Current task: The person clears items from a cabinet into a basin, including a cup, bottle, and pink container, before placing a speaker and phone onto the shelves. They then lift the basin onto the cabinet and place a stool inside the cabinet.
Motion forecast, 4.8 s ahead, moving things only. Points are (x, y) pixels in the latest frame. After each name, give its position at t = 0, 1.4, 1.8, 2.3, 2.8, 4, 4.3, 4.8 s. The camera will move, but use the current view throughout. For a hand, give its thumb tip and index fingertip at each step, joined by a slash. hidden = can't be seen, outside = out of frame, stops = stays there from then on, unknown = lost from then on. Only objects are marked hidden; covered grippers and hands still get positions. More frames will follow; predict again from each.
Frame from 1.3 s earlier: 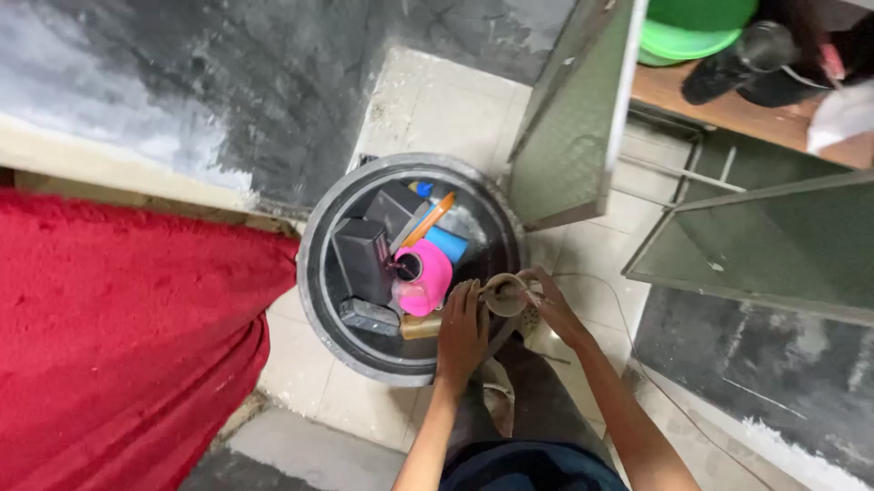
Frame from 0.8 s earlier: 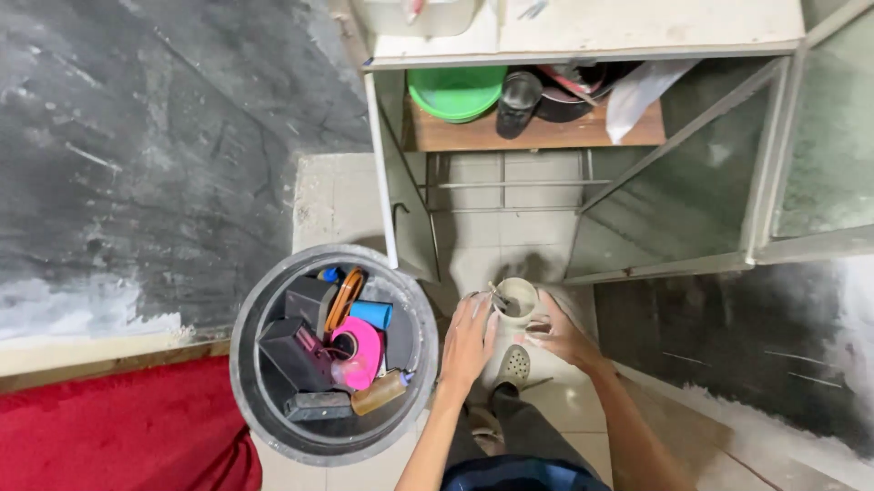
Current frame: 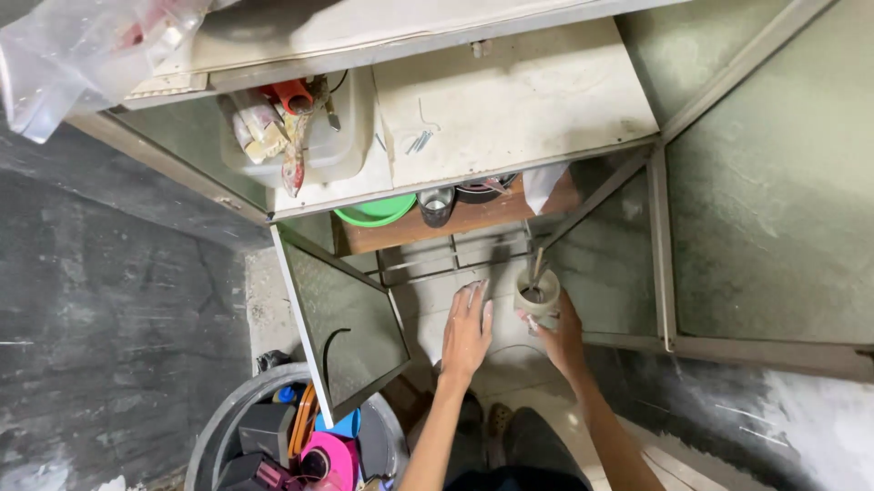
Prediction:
pale beige plastic mug: (537, 293) hidden hidden hidden hidden (392, 219) stops
left hand: (490, 305)/(484, 281) (422, 232)/(407, 218) (406, 221)/(391, 210) (404, 219)/(390, 207) (410, 218)/(387, 201) outside outside outside/(355, 484)
right hand: (526, 314)/(546, 280) (432, 210)/(442, 198) (435, 198)/(437, 181) (426, 189)/(429, 166) (429, 209)/(434, 190) outside/(467, 472) outside (394, 477)/(379, 444)

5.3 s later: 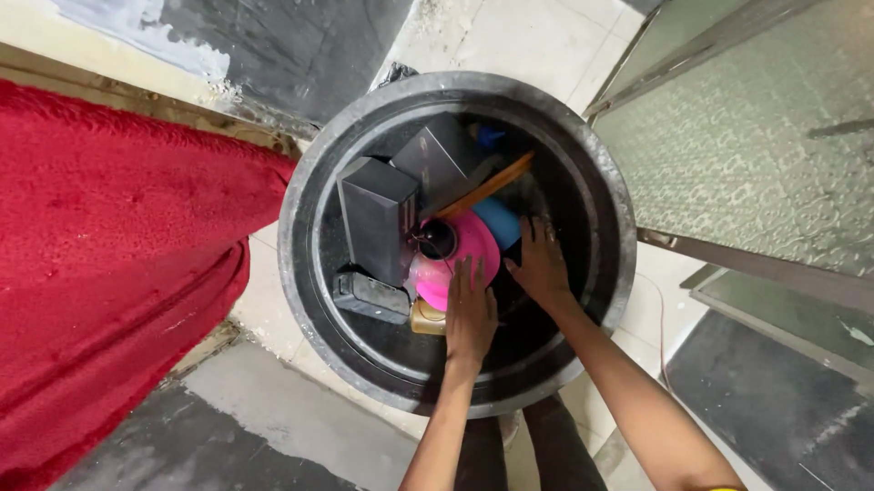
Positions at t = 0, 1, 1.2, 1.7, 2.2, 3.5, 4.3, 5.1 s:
blue plastic cup: (497, 222) (675, 358) outside outside outside hidden hidden hidden
left hand: (488, 290)/(476, 258) (603, 367)/(598, 312) (711, 434)/(733, 373) outside outside outside outside outside
right hand: (507, 262)/(525, 217) (646, 385)/(716, 329) outside outside outside outside outside outside

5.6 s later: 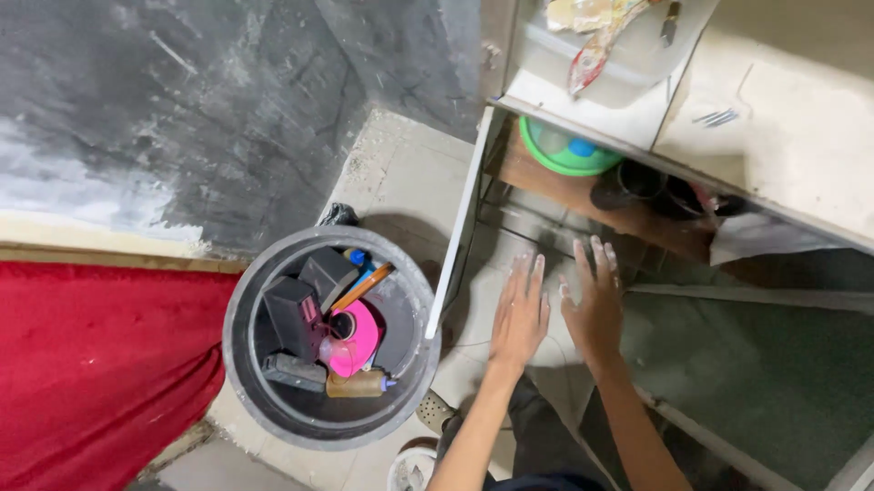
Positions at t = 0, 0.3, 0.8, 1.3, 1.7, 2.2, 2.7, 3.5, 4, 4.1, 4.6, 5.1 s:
orange oval divided tray: (362, 286) (362, 286) (362, 286) (362, 286) (362, 286) (340, 297) (399, 371) (610, 399) (832, 350) outside outside outside
left hand: (544, 298)/(539, 256) (479, 384)/(472, 342) (368, 434)/(350, 397) (325, 387)/(306, 360) (321, 340)/(309, 317) (322, 341)/(311, 319) (358, 379)/(349, 348) (570, 393)/(574, 360) (782, 328)/(776, 288) (825, 320)/(817, 281) outside outside
right hand: (564, 281)/(578, 242) (517, 371)/(530, 336) (429, 440)/(428, 401) (374, 376)/(373, 343) (358, 299)/(348, 271) (359, 297)/(361, 293) (431, 390)/(435, 375) (639, 434)/(639, 407) (808, 396)/(834, 364) (869, 400)/outside outside outside

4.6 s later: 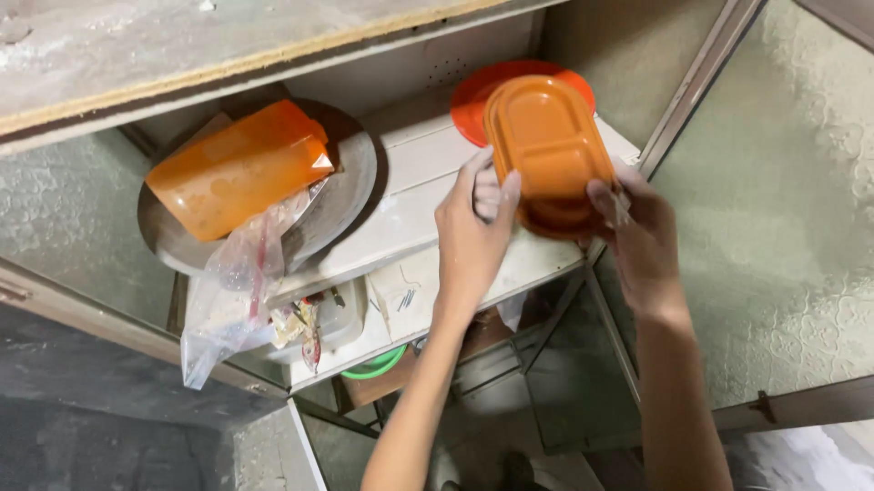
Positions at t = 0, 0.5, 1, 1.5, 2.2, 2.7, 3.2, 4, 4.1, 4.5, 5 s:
orange oval divided tray: (550, 154) (532, 93) (535, 93) (475, 223) stops
left hand: (514, 183)/(493, 155) (500, 82)/(485, 100) (505, 91)/(489, 90) (514, 220)/(488, 179) outside outside outside outside outside outside outside
right hand: (596, 187)/(586, 157) (555, 93)/(562, 106) (560, 87)/(580, 70) (561, 199)/(588, 153) outside outside outside outside outside outside outside

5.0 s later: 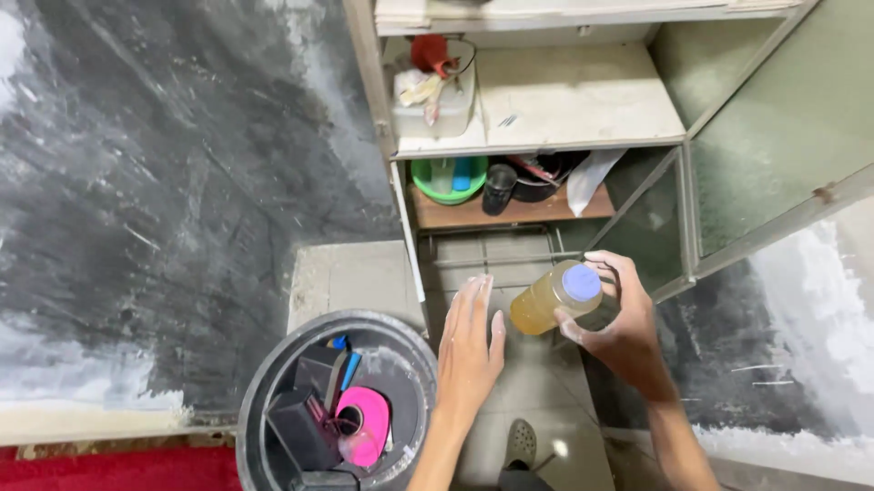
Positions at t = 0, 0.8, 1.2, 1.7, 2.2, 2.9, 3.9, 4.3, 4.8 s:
squeeze bottle with lavender cap: (553, 299) outside outside outside outside outside hidden hidden hidden
pink container holding small cups: (361, 426) (361, 426) (361, 426) (361, 426) (361, 426) (361, 426) (361, 426) (361, 426) (383, 389)
left hand: (498, 317)/(485, 277) outside outside outside outside (583, 2)/outside (366, 385)/(346, 367) (339, 434)/(330, 421) (381, 416)/(374, 392)
right hand: (558, 314)/(589, 255) outside outside outside outside outside (426, 344)/(410, 323) (393, 390)/(391, 376) (406, 386)/(403, 379)

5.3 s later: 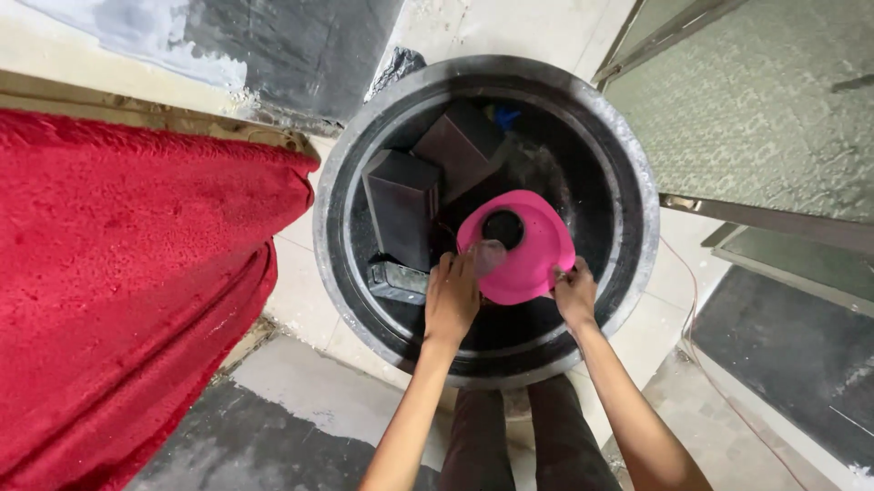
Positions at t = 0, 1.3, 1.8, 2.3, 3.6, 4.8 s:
pink container holding small cups: (516, 247) (742, 365) outside outside outside hidden
left hand: (470, 282)/(472, 250) (690, 429)/(716, 370) outside unknown
right hand: (557, 268)/(557, 260) (817, 439)/(800, 400) outside outside outside outside

